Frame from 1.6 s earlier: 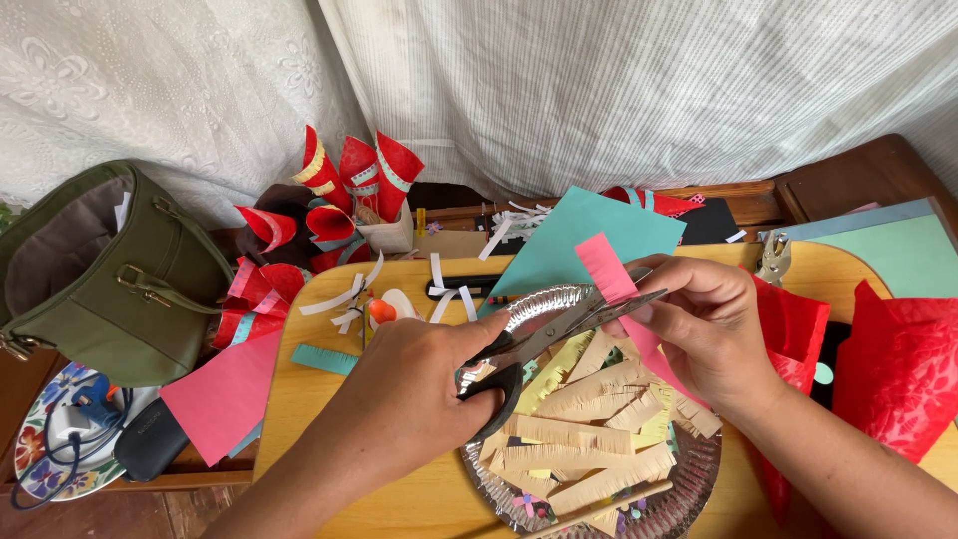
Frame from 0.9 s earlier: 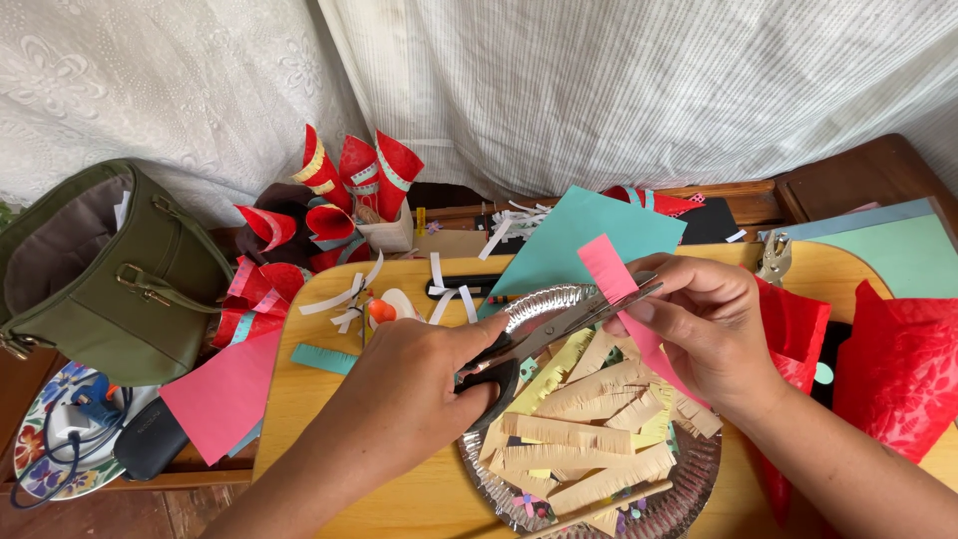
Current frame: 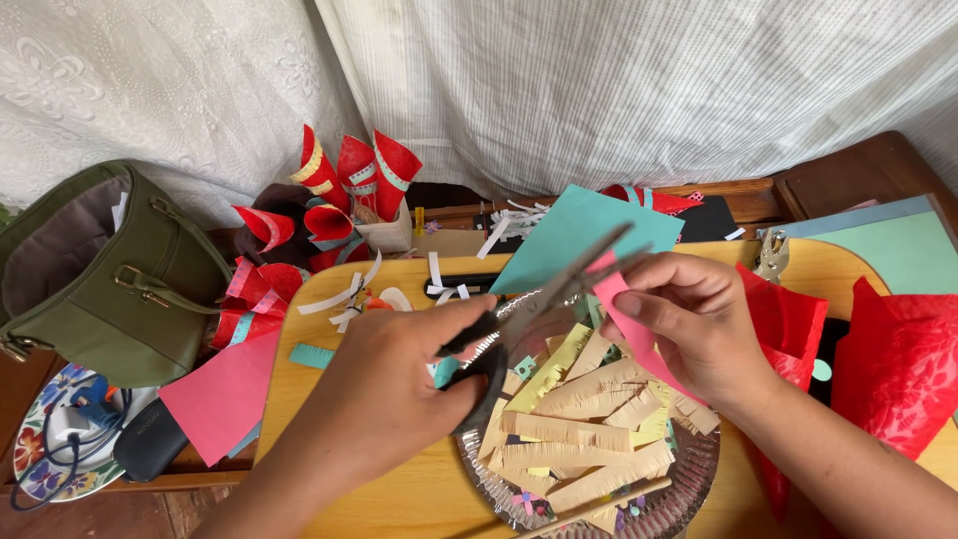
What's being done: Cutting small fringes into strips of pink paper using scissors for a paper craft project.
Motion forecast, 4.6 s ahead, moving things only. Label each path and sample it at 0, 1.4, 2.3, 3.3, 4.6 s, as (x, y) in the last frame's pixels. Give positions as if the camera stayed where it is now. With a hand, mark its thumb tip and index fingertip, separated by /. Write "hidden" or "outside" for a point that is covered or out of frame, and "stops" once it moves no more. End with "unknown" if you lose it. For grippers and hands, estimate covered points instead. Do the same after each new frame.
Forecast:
black-handled scissors: (524, 317) (524, 298) (503, 290) (489, 279) (527, 336)
long pink paper strip: (632, 323) (594, 329) (583, 336) (578, 305) (795, 338)
left hand: (472, 371)/(501, 307) (550, 349)/(536, 307) (548, 347)/(525, 307) (535, 330)/(512, 293) (560, 370)/(544, 324)
right hand: (621, 305)/(618, 306) (608, 332)/(599, 327) (599, 330)/(585, 322) (605, 317)/(590, 324) (676, 319)/(696, 307)

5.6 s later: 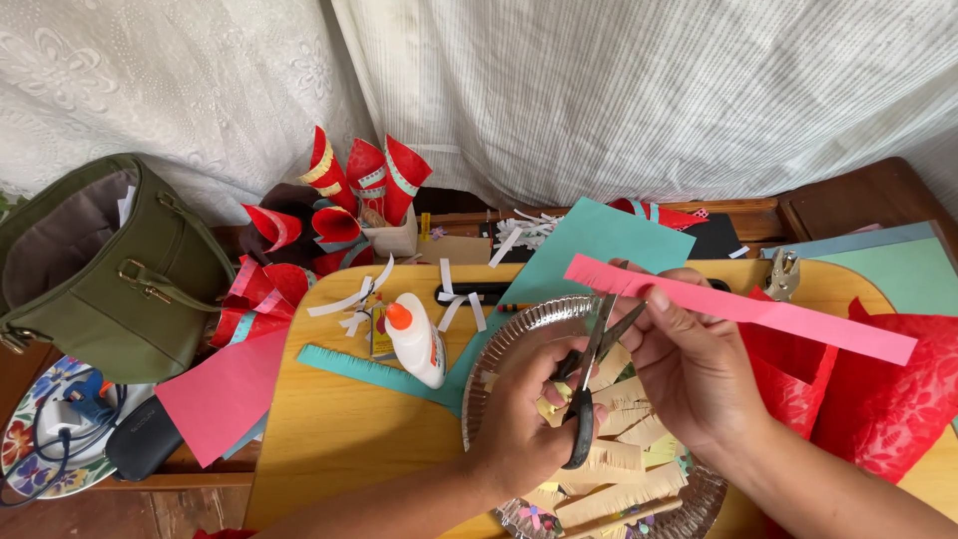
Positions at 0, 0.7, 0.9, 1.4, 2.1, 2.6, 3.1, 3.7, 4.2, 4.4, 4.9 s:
long pink paper strip: (739, 308) (705, 316) (705, 318) (706, 318) (711, 323) (713, 322) (711, 319) (716, 323) (724, 328) (730, 332) (732, 334)
left hand: (599, 413)/(593, 350) (595, 398)/(587, 338) (594, 398)/(587, 339) (593, 398)/(592, 336) (591, 398)/(589, 342) (591, 396)/(588, 343) (595, 402)/(584, 338) (590, 401)/(581, 334) (608, 407)/(588, 338) (614, 413)/(593, 356) (598, 402)/(588, 332)
right hand: (653, 297)/(663, 295) (625, 312)/(635, 317) (624, 314)/(635, 317) (627, 315)/(634, 313) (628, 317)/(638, 317) (627, 317)/(640, 317) (634, 315)/(634, 307) (638, 317)/(640, 313) (640, 330)/(635, 319) (640, 334)/(638, 319) (640, 329)/(639, 308)

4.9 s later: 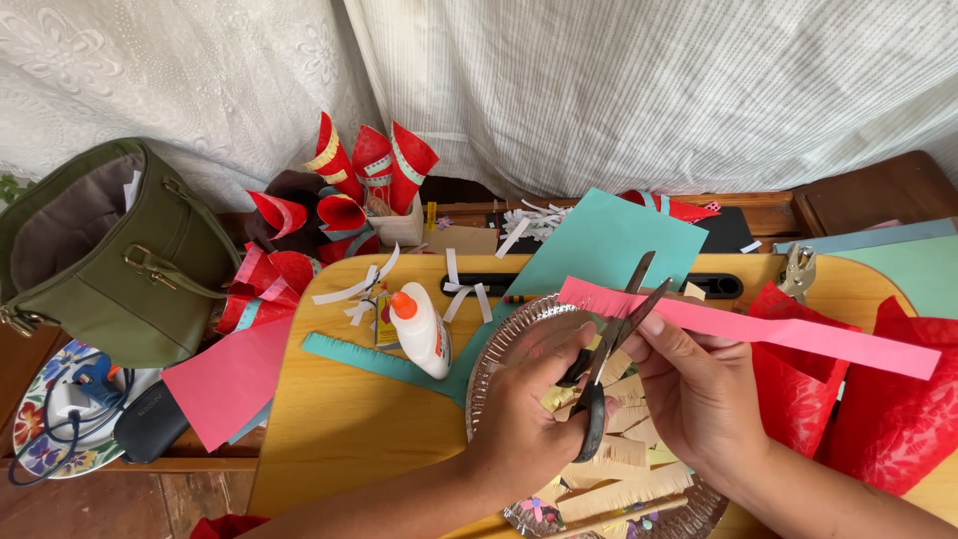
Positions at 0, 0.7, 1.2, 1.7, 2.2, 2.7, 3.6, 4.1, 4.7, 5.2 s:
black-handled scissors: (606, 347) (605, 345) (605, 347) (604, 346) (604, 349) (605, 349) (577, 368) (565, 374) (567, 368) (565, 363)
long pink paper strip: (748, 329) (746, 328) (746, 327) (745, 328) (744, 326) (744, 326) (709, 318) (692, 317) stops
left hand: (608, 397)/(598, 325) (604, 396)/(597, 326) (605, 399)/(598, 327) (605, 399)/(600, 328) (619, 405)/(599, 337) (614, 405)/(597, 334) (603, 430)/(583, 358) (594, 437)/(567, 358) (594, 433)/(564, 353) (581, 417)/(566, 350)
right hand: (652, 323)/(651, 302) (652, 322)/(651, 299) (654, 319)/(656, 303) (654, 318)/(655, 302) (652, 319)/(652, 302) (647, 320)/(649, 300) (609, 324)/(605, 297) (599, 329)/(592, 308) (605, 325)/(605, 299) (600, 328)/(597, 300)

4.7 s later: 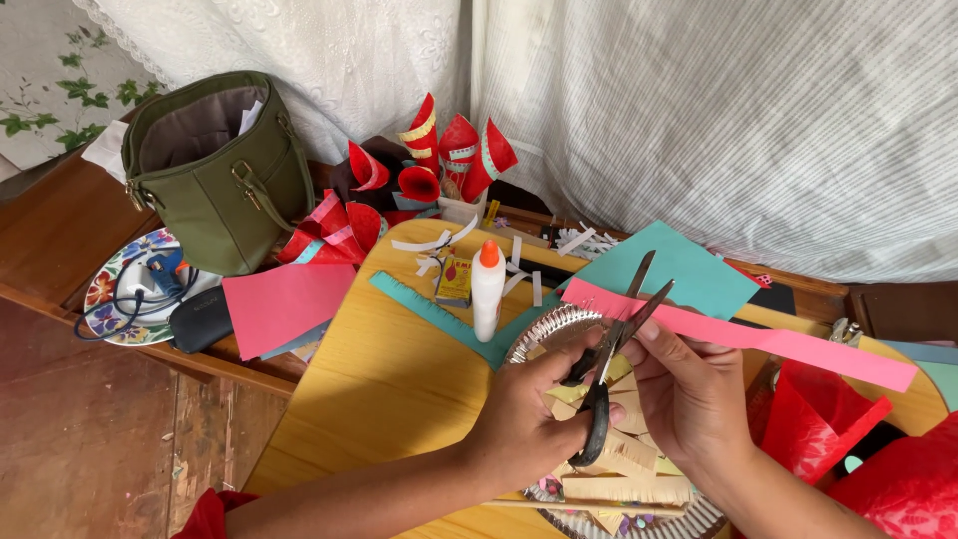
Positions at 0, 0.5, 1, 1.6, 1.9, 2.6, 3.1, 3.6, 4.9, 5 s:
left hand: (619, 413)/(610, 337) (610, 397)/(611, 336) (611, 405)/(605, 334) (607, 399)/(610, 331) (608, 396)/(612, 335) (607, 399)/(611, 334) (610, 400)/(611, 336) (603, 396)/(613, 333) stops

